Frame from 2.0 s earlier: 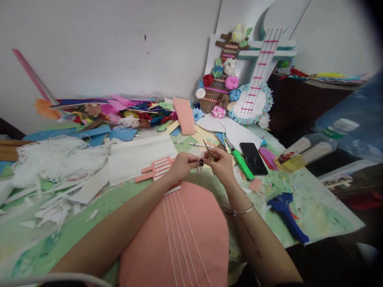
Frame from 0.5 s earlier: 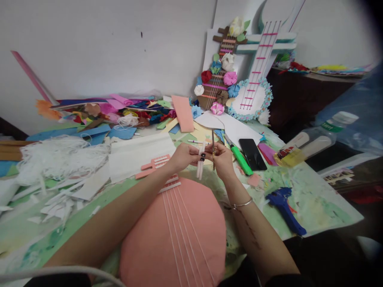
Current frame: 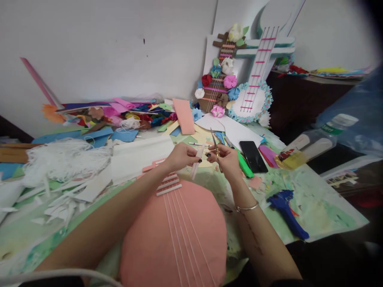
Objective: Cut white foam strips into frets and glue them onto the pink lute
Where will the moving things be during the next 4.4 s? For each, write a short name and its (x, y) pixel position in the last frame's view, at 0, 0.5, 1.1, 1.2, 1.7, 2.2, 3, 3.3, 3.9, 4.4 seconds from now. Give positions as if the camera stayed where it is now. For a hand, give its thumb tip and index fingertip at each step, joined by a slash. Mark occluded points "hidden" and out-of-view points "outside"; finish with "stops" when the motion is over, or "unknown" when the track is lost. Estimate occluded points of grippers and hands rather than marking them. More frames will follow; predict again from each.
white foam strip: (197, 163) (187, 157) (187, 158) (187, 158) (186, 159) (186, 159) (187, 161) (188, 161) (182, 175) (183, 174)
small gold scissors: (217, 150) (209, 154) (210, 160) (210, 160) (210, 160) (208, 159) (215, 159) (216, 164) stops
blue hot glue gun: (285, 209) (285, 209) (285, 209) (285, 209) (285, 209) (285, 209) (285, 209) (285, 209) (284, 203) (308, 195)
left hand: (200, 160)/(202, 161) (190, 155)/(184, 158) (190, 157)/(185, 160) (190, 157)/(185, 160) (189, 157)/(186, 160) (187, 157)/(184, 159) (192, 159)/(186, 158) (197, 159)/(192, 159) (188, 170)/(189, 164) (186, 166)/(186, 163)
right hand: (207, 154)/(210, 151) (201, 161)/(206, 159) (200, 164)/(203, 162) (200, 164)/(203, 163) (200, 163)/(203, 163) (200, 163)/(208, 167) (209, 161)/(215, 162) (234, 168)/(231, 163) (281, 209)/(287, 212) (272, 194)/(282, 195)

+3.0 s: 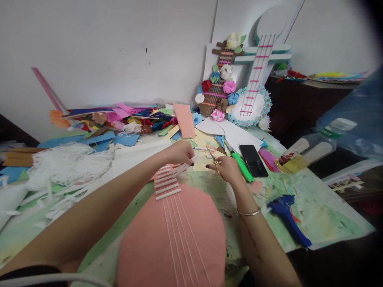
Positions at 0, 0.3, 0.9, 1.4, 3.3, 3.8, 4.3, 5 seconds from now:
white foam strip: (186, 165) (188, 165) (181, 180) (181, 178) (183, 164) (183, 167) (178, 173) (167, 172)
blue hot glue gun: (287, 214) (287, 214) (285, 208) (304, 202) (201, 162) (201, 164) (195, 168) (200, 170)
left hand: (191, 163)/(185, 162) (197, 163)/(191, 163) (186, 174)/(188, 169) (184, 170)/(185, 168) unknown
right hand: (209, 166)/(215, 166) (233, 173)/(231, 168) (282, 214)/(289, 218) (269, 200)/(281, 201) (190, 172)/(197, 169) (188, 174)/(196, 172) (182, 180)/(189, 177) (192, 177)/(193, 175)

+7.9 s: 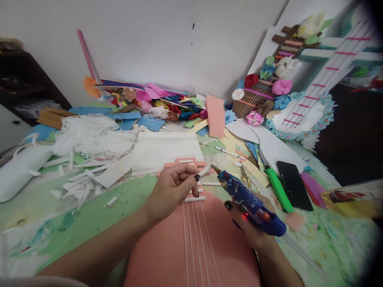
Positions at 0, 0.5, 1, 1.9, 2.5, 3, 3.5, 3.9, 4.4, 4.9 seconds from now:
white foam strip: (197, 177) (196, 182) (199, 182) (198, 186) (200, 192) (199, 190) (199, 189) (199, 192) (198, 187) (197, 186)
blue hot glue gun: hidden (249, 203) (259, 203) (250, 200) (250, 196) (250, 196) (247, 198) (251, 196) (246, 201) (245, 200)
left hand: (201, 178)/(201, 178) (202, 176)/(204, 175) (202, 181)/(204, 181) (202, 185)/(202, 183) (205, 193)/(206, 187) (203, 189)/(199, 186) (202, 188)/(197, 186) (202, 189)/(199, 186) (201, 188)/(198, 183) (202, 187)/(196, 182)

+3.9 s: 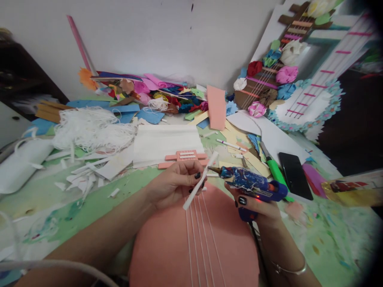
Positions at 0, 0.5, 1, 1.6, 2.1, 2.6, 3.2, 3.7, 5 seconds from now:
white foam strip: (200, 181) (199, 177) (198, 175) (200, 176) (199, 174) (197, 171) stops
blue hot glue gun: (253, 185) (248, 190) (246, 189) (245, 190) (243, 190) (243, 191) (242, 191) (242, 197) (239, 202)
left hand: (203, 178)/(201, 176) (202, 177)/(199, 173) (203, 177)/(198, 172) (203, 177)/(201, 172) (204, 176)/(201, 168) (204, 174)/(206, 161) (204, 175)/(208, 159) (200, 171)/(203, 161) (200, 169)/(200, 164)
right hand: (241, 199)/(237, 191) (236, 208)/(231, 195) (233, 207)/(230, 195) (233, 206)/(229, 193) (232, 208)/(230, 196) unknown

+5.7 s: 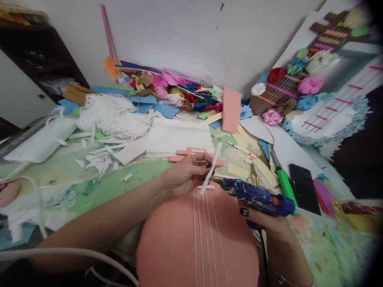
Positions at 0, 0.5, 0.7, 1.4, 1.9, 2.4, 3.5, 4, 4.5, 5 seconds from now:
pink paper lute: (199, 218) (199, 218) (199, 218) (199, 218) (199, 218) (199, 218) (204, 209) stops
white foam strip: (211, 169) (212, 169) (213, 171) (206, 193) (208, 195) (206, 193) (223, 248) (221, 216) (219, 207) (218, 204)
blue hot glue gun: (256, 197) (252, 200) (250, 203) (330, 191) (298, 196) (302, 233) (313, 248) stops
left hand: (216, 170)/(212, 165) (217, 170)/(211, 167) (217, 171)/(213, 167) (206, 190)/(209, 193) (207, 193)/(209, 199) (204, 192)/(206, 198) (197, 276)/(218, 255) (215, 245)/(223, 226) (215, 230)/(219, 214) (217, 223)/(218, 211)
right hand: (241, 211)/(240, 199) (240, 216)/(235, 205) (239, 218)/(235, 207) (320, 197)/(313, 205) (278, 195)/(284, 198) (299, 244)/(317, 240) (239, 266)/(250, 245) stops

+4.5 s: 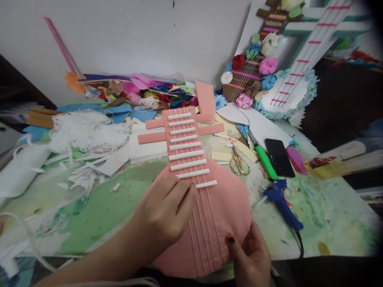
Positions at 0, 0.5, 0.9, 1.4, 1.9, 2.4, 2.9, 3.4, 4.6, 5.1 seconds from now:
left hand: (191, 204)/(197, 193) (193, 199)/(197, 191) (192, 196)/(196, 187) (169, 196)/(169, 192) (161, 189)/(166, 191) (163, 187)/(168, 189) (158, 189)/(167, 194) (161, 187)/(168, 194) (164, 187)/(170, 190) (166, 187)/(172, 187)

